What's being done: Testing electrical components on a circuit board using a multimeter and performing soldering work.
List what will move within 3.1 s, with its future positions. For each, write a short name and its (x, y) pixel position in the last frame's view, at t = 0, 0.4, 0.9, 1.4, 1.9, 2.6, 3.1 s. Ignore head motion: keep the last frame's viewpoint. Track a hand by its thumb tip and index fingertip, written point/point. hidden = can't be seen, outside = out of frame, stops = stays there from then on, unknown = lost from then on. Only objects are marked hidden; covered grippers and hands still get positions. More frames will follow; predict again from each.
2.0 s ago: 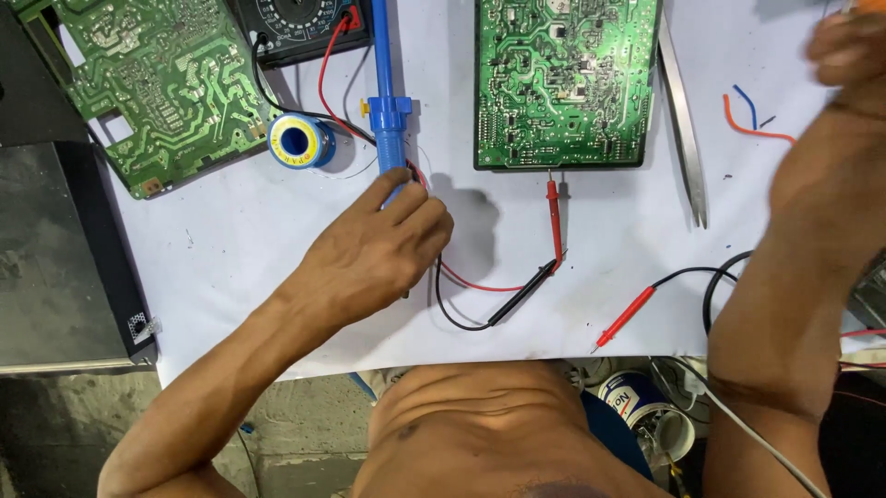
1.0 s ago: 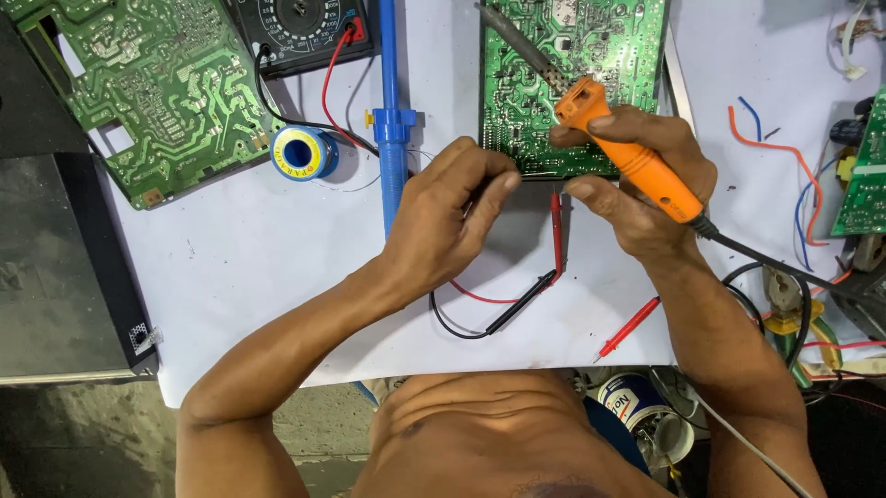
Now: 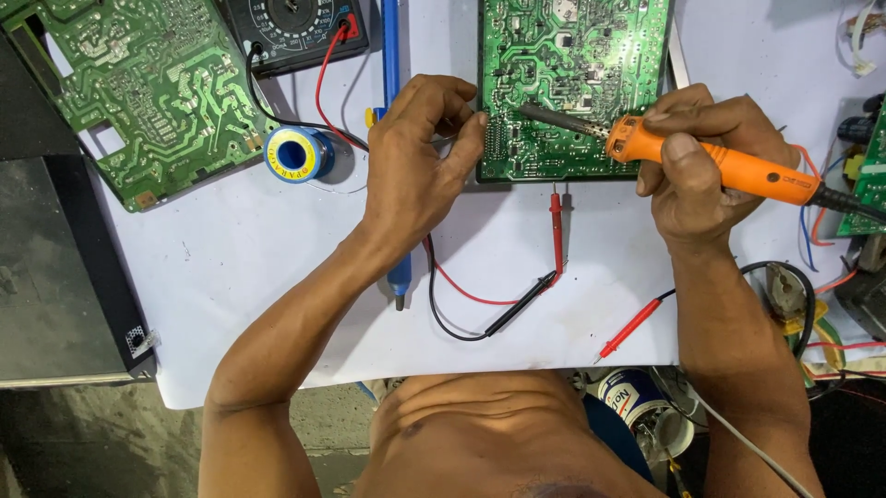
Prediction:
orange soldering iron: (671, 148) (666, 153) (664, 154) (651, 169) (667, 167) (658, 166) (675, 167)
right hand: (679, 138)/(668, 131) (671, 141)/(662, 135) (669, 144)/(662, 135) (649, 156)/(637, 149) (662, 154)/(642, 147) (654, 156)/(633, 147) (671, 157)/(653, 150)

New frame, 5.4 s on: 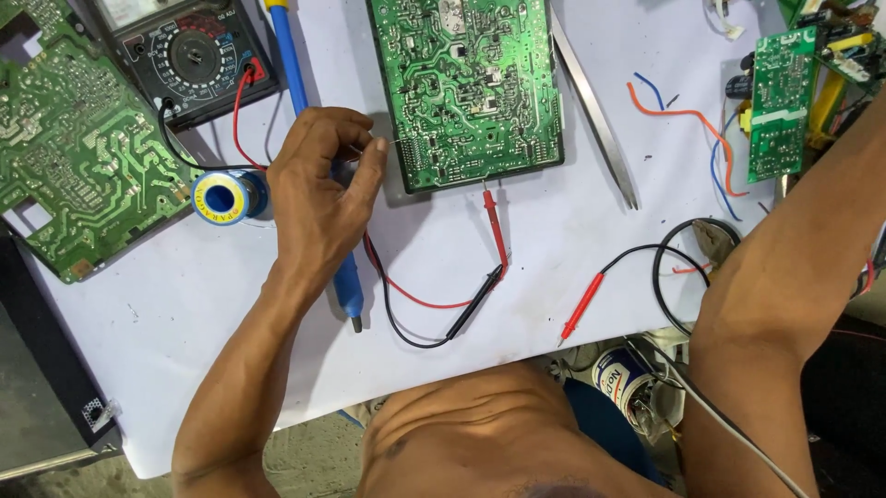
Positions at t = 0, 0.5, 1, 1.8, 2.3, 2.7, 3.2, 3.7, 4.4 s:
red multimeter probe with red lead: (494, 224) (494, 224) (494, 224) (576, 124) (516, 183) (488, 222) (509, 190) (506, 138) (504, 138)
black multimeter probe: (475, 302) (475, 302) (475, 302) (475, 302) (475, 302) (475, 230) (405, 183) (398, 154) (401, 158)
thin solder wire strand: (395, 141) (373, 135) (324, 117) (330, 121) stops
left hand: (375, 140)/(367, 151) (360, 132)/(352, 146) (309, 131)/(305, 129) (368, 221)/(375, 198) (486, 303)/(482, 289) (412, 229)/(418, 168) (426, 162)/(432, 133) (430, 141)/(433, 120) (436, 144)/(438, 120)

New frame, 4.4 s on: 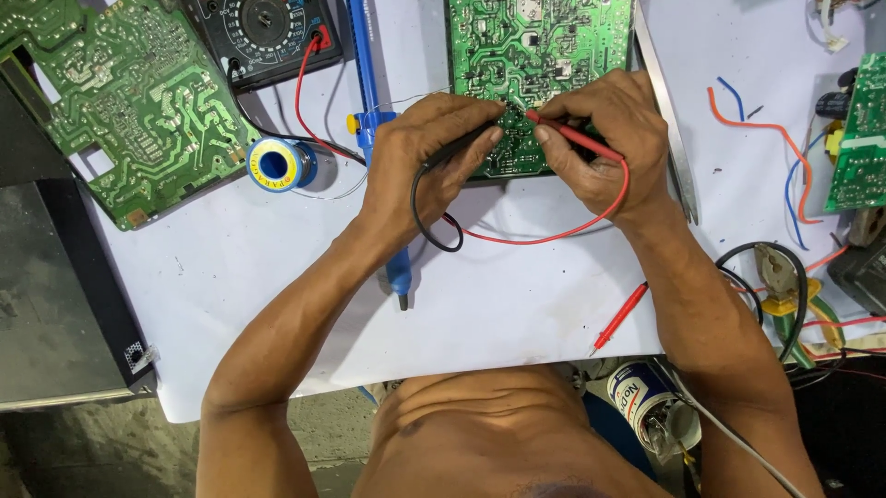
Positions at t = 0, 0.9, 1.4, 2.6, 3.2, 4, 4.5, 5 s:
red multimeter probe with red lead: (570, 134) (565, 122) (560, 129) (577, 131) (573, 128) (574, 128) (549, 143) (564, 139)
black multimeter probe: (458, 144) (449, 135) (443, 134) (456, 139) (452, 136) (437, 125) (441, 129) (450, 135)
left hand: (497, 133)/(504, 108) (487, 122)/(492, 100) (483, 121)/(487, 103) (497, 130)/(500, 106) (493, 124)/(497, 102) (478, 114)/(482, 98) (480, 117)/(486, 102) (489, 122)/(493, 102)
right hand: (536, 120)/(546, 112) (534, 116)/(536, 101) (525, 123)/(527, 107) (545, 114)/(546, 109) (539, 113)/(538, 105) (541, 116)/(537, 105) (520, 130)/(518, 112) (533, 122)/(541, 113)

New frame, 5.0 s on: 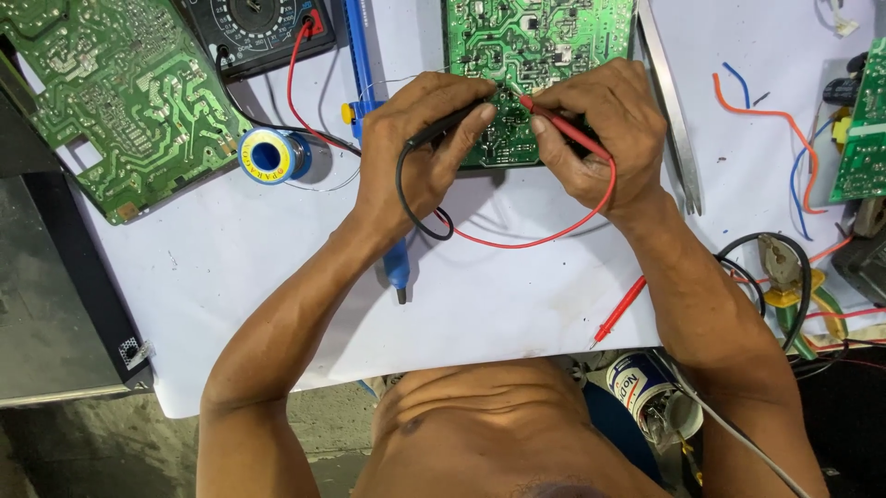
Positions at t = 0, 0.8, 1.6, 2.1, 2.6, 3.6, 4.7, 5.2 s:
red multimeter probe with red lead: (565, 127) (570, 125) (573, 136) (580, 144) (576, 139) (586, 144) (581, 142) (576, 141)
black multimeter probe: (447, 123) (454, 128) (451, 132) (451, 132) (457, 134) (459, 138) (451, 131) (446, 128)
left hand: (488, 110)/(491, 89) (496, 116)/(498, 95) (498, 127)/(502, 113) (497, 128)/(501, 122) (504, 132)/(505, 107) (507, 135)/(509, 113) (500, 135)/(501, 126) (496, 130)/(500, 123)
right hand: (533, 110)/(541, 100) (538, 106)/(545, 100) (540, 116)/(543, 117) (544, 130)/(548, 133) (543, 116)/(545, 119) (553, 129)/(556, 129) (542, 127)/(547, 130) (534, 125)/(540, 129)

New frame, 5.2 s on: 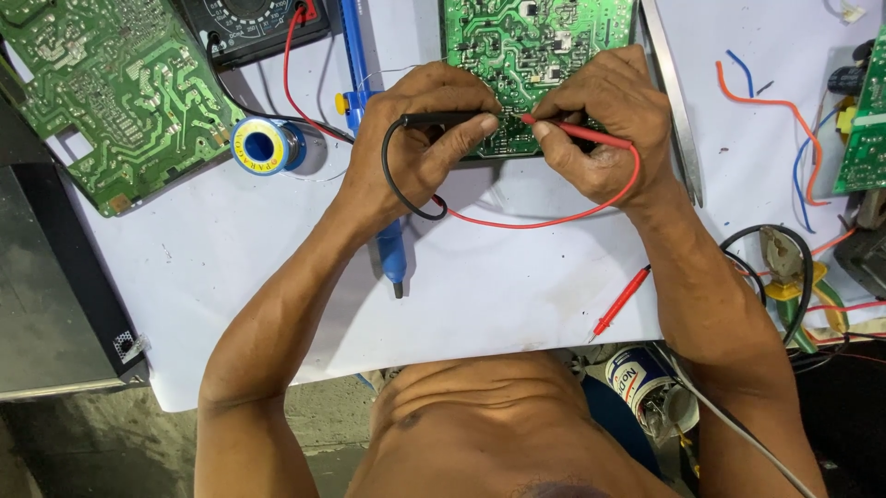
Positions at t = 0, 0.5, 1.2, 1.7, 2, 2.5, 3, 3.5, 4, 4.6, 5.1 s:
black multimeter probe: (444, 118) (444, 117) (447, 126) (455, 134) (453, 132) (441, 130) (438, 125) (441, 124) (434, 116) (443, 126) (442, 125)
left hand: (495, 119)/(500, 113) (494, 119)/(499, 110) (499, 129)/(501, 123) (503, 138)/(510, 128) (500, 143)/(508, 133) (490, 142)/(496, 136) (487, 133)/(493, 131) (489, 132)/(497, 123) (485, 123)/(489, 117) (492, 128)/(499, 116) (492, 128)/(498, 117)
right hand: (535, 115)/(541, 119) (542, 119)/(546, 125) (541, 125)/(546, 130) (553, 126)/(552, 136) (546, 123)/(548, 133) (535, 135)/(537, 139) (529, 134)/(533, 135) (525, 132)/(529, 129) (532, 127)/(535, 124) (555, 121)/(552, 125) (549, 121)/(548, 125)

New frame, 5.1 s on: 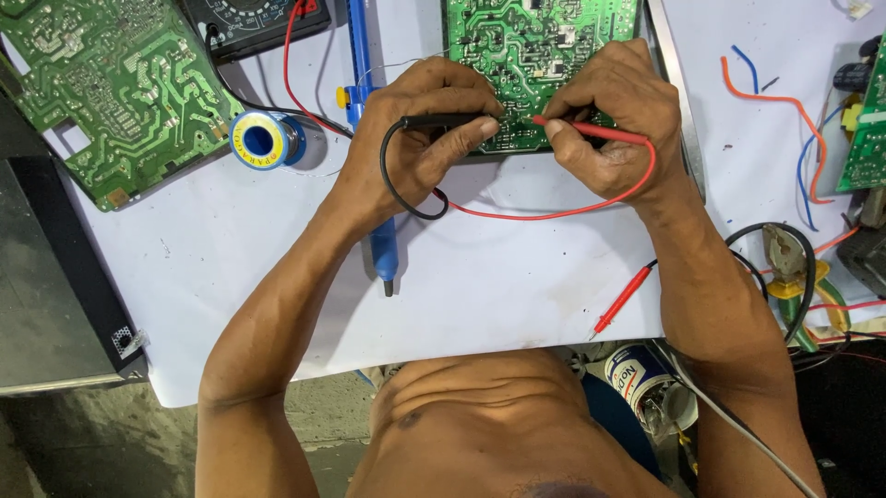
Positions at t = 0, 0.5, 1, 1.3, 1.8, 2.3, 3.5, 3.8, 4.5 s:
red multimeter probe with red lead: (590, 129) (574, 131) (570, 130) (570, 131) (566, 131) (565, 132) (551, 156) (545, 138) (550, 137)
black multimeter probe: (444, 120) (432, 101) (437, 106) (442, 107) (437, 104) (432, 101) (402, 99) (424, 114) (415, 106)
left hand: (495, 124)/(502, 113) (484, 104)/(488, 106) (485, 107)/(489, 110) (490, 107)/(496, 101) (486, 101)/(492, 101) (483, 99)/(487, 102) (461, 98)/(465, 102) (470, 112)/(477, 99) (467, 100)/(471, 99)
right hand: (552, 117)/(551, 121) (527, 122)/(532, 116) (523, 125)/(526, 117) (523, 125)/(527, 116) (523, 125)/(527, 118) (522, 127)/(524, 118) (507, 135)/(519, 127) (509, 124)/(515, 110) (512, 125)/(509, 114)

